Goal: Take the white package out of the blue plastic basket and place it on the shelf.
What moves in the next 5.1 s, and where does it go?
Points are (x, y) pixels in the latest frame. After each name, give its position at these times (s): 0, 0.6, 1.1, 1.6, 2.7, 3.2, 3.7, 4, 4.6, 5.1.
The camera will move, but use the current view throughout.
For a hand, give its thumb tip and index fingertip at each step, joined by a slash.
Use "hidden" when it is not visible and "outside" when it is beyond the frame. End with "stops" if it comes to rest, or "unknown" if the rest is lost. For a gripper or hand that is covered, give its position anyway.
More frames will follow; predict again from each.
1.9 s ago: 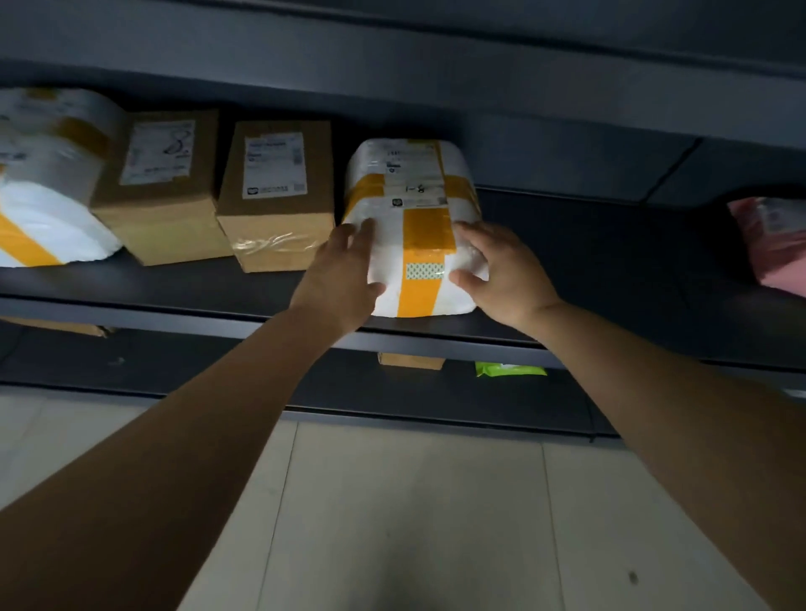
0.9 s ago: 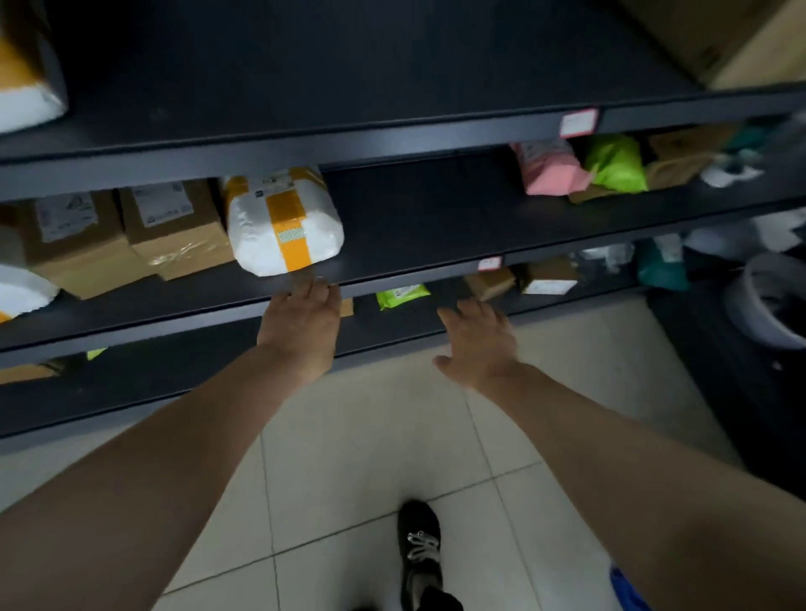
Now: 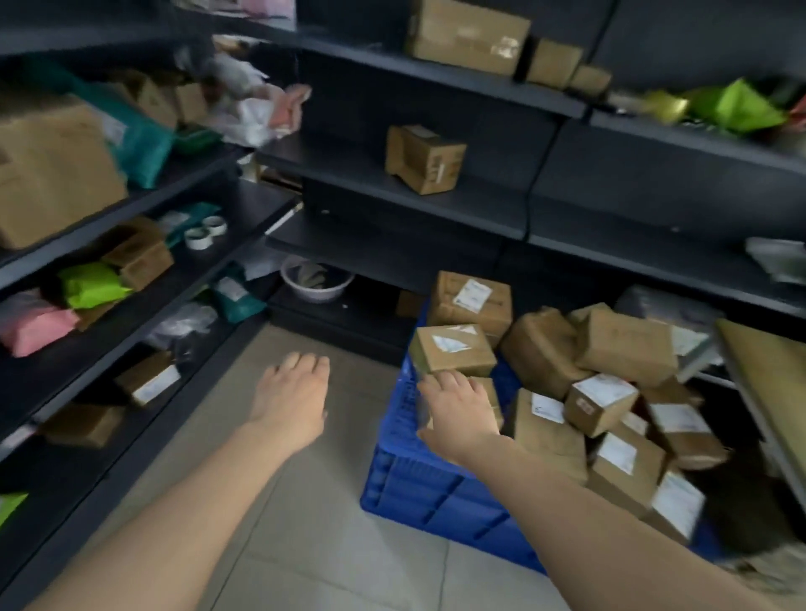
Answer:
long cardboard box marked 1-6: (626, 345) (626, 345) (627, 341) (627, 348) (613, 321) (600, 336) (590, 342) (571, 372) (627, 369) (670, 391)
left hand: (332, 401)/(328, 344) (552, 341)/(555, 303) (622, 348)/(620, 308) (634, 361)/(631, 309) (640, 297)/(616, 315) (619, 300)/(612, 319) (624, 319)/(602, 324) (606, 347)/(600, 347) (590, 299)/(581, 309) (608, 410)/(597, 402)
right hand: (416, 424)/(420, 384) (611, 370)/(618, 347) (659, 366)/(667, 344) (650, 355)/(677, 326) (675, 306)/(665, 310) (639, 327)/(648, 314) (650, 311)/(664, 319) (623, 362)/(609, 334) (669, 361)/(655, 371) (695, 382)/(680, 399)

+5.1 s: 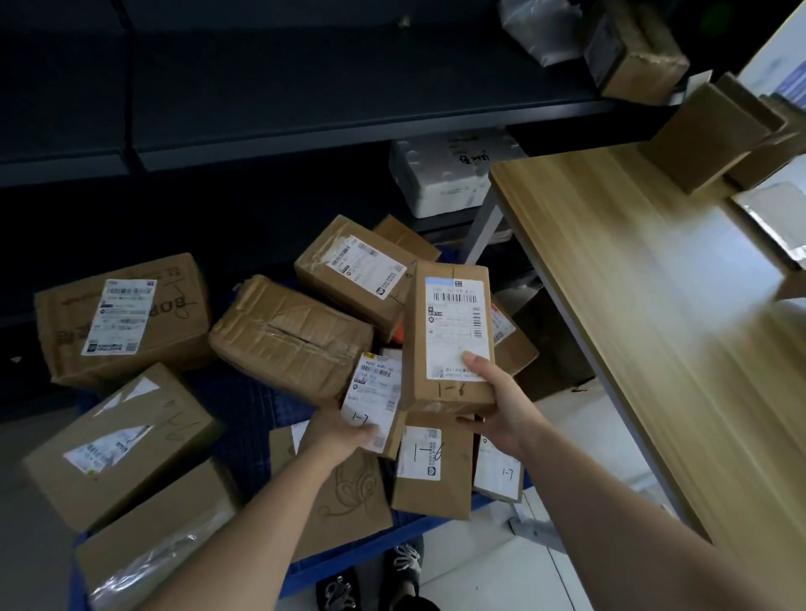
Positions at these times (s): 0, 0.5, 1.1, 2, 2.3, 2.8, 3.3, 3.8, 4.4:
long cardboard box marked 1-6: (450, 338) (479, 340) (465, 372) (231, 412) outside hidden hidden hidden hidden
small cardboard box marked 1-7 with red-edged sticker: (375, 402) (399, 415) (402, 414) hidden hidden hidden hidden hidden hidden
left hand: (377, 429)/(366, 411) (385, 411)/(389, 435) (397, 414)/(400, 423) outside unknown
right hand: (459, 361)/(458, 361) (488, 364)/(477, 372) (472, 389)/(482, 395) (273, 520)/(265, 471) unknown

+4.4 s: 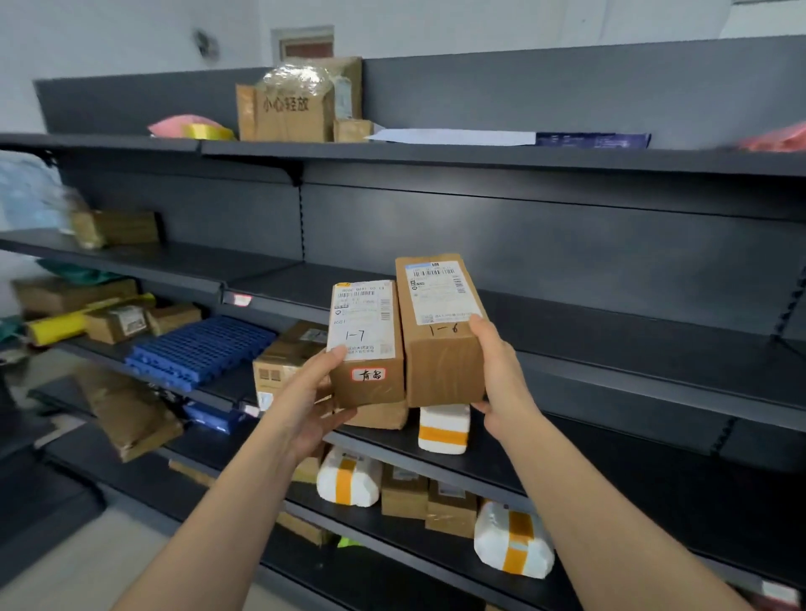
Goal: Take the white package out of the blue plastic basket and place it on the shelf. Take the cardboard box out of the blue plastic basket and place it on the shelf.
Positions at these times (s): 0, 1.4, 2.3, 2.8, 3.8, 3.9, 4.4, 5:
long cardboard box marked 1-6: (441, 329) (327, 278) (315, 259) (315, 259) (315, 259) hidden hidden hidden
small cardboard box marked 1-7 with red-edged sticker: (366, 343) (233, 257) (254, 297) (336, 395) (508, 428) (504, 426) (488, 417) (488, 417)
left hand: (350, 354)/(347, 355) (224, 258)/(230, 265) (243, 310)/(252, 308) (330, 397)/(338, 398) (473, 434)/(468, 400) (470, 436)/(467, 402) (475, 439)/(473, 405) (603, 519)/(623, 494)
right hand: (468, 311)/(472, 330) (300, 238)/(311, 262) (268, 303)/(286, 299) (353, 394)/(369, 395) (517, 430)/(521, 434) (512, 428)/(516, 433) (516, 423)/(528, 429) outside/(752, 598)

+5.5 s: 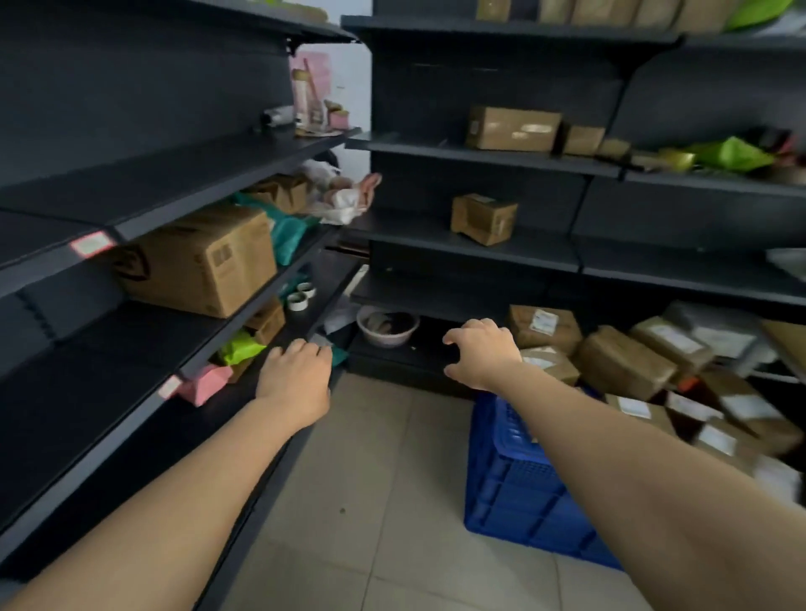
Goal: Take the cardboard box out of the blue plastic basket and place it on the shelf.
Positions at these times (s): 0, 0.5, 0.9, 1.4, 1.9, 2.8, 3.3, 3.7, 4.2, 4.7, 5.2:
wide taped cardboard box marked 1-7: (623, 363) (623, 363) (623, 363) (623, 363) (635, 361) (646, 346) (659, 384) (663, 404) (664, 365) (587, 340) (430, 413)
left hand: (332, 380)/(330, 345) (571, 354)/(566, 326) (649, 351)/(644, 330) (650, 348)/(641, 336) (625, 345)/(607, 326) (607, 320)/(613, 316) (613, 348)/(622, 343) (634, 375)/(589, 369) (649, 382)/(627, 369) (574, 373)/(547, 355) (414, 460)/(381, 455)
right hand: (445, 364)/(442, 333) (669, 375)/(663, 355) (725, 379)/(726, 367) (706, 373)/(704, 367) (665, 366)/(668, 372) (698, 360)/(701, 368) (711, 391)/(711, 403) (695, 399)/(693, 413) (696, 370)/(687, 378) (609, 344)/(605, 332) (454, 390)/(434, 372)

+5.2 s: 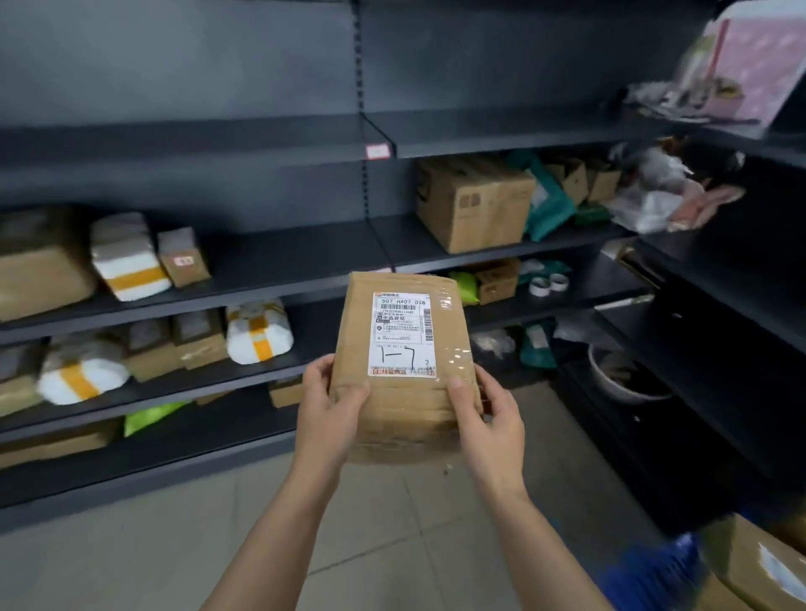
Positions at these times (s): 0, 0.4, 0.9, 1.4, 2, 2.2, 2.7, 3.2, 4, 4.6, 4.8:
wide taped cardboard box marked 1-7: (403, 365) (269, 283) (237, 233) (224, 228) (224, 227) (223, 224) (236, 241) stops
left hand: (363, 383)/(345, 355) (236, 292)/(213, 273) (228, 251)/(205, 228) (219, 242)/(195, 219) (212, 256)/(190, 221) (211, 263)/(196, 225) (264, 299)/(271, 275) (419, 374)/(441, 348) outside outside outside
right hand: (454, 379)/(468, 359) (315, 273)/(334, 264) (267, 225)/(278, 212) (244, 246)/(254, 220) (253, 250)/(257, 216) (266, 258)/(269, 232) (332, 306)/(342, 282) (498, 433)/(516, 411) outside outside outside

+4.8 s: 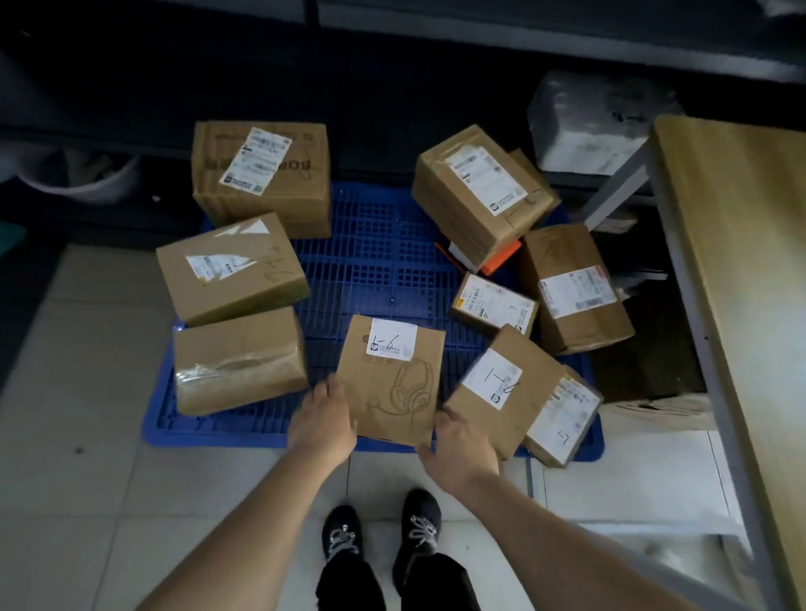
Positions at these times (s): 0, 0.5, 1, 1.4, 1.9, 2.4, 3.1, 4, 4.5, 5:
flat cardboard box with headset drawing: (389, 380) (381, 372) (294, 338) outside hidden hidden hidden hidden hidden hidden
left hand: (357, 414)/(332, 367) (341, 412)/(328, 385) (244, 412)/(226, 372) outside unknown
right hand: (421, 438)/(432, 423) (409, 421)/(428, 411) (346, 394)/(385, 353) outside/(71, 365) unknown

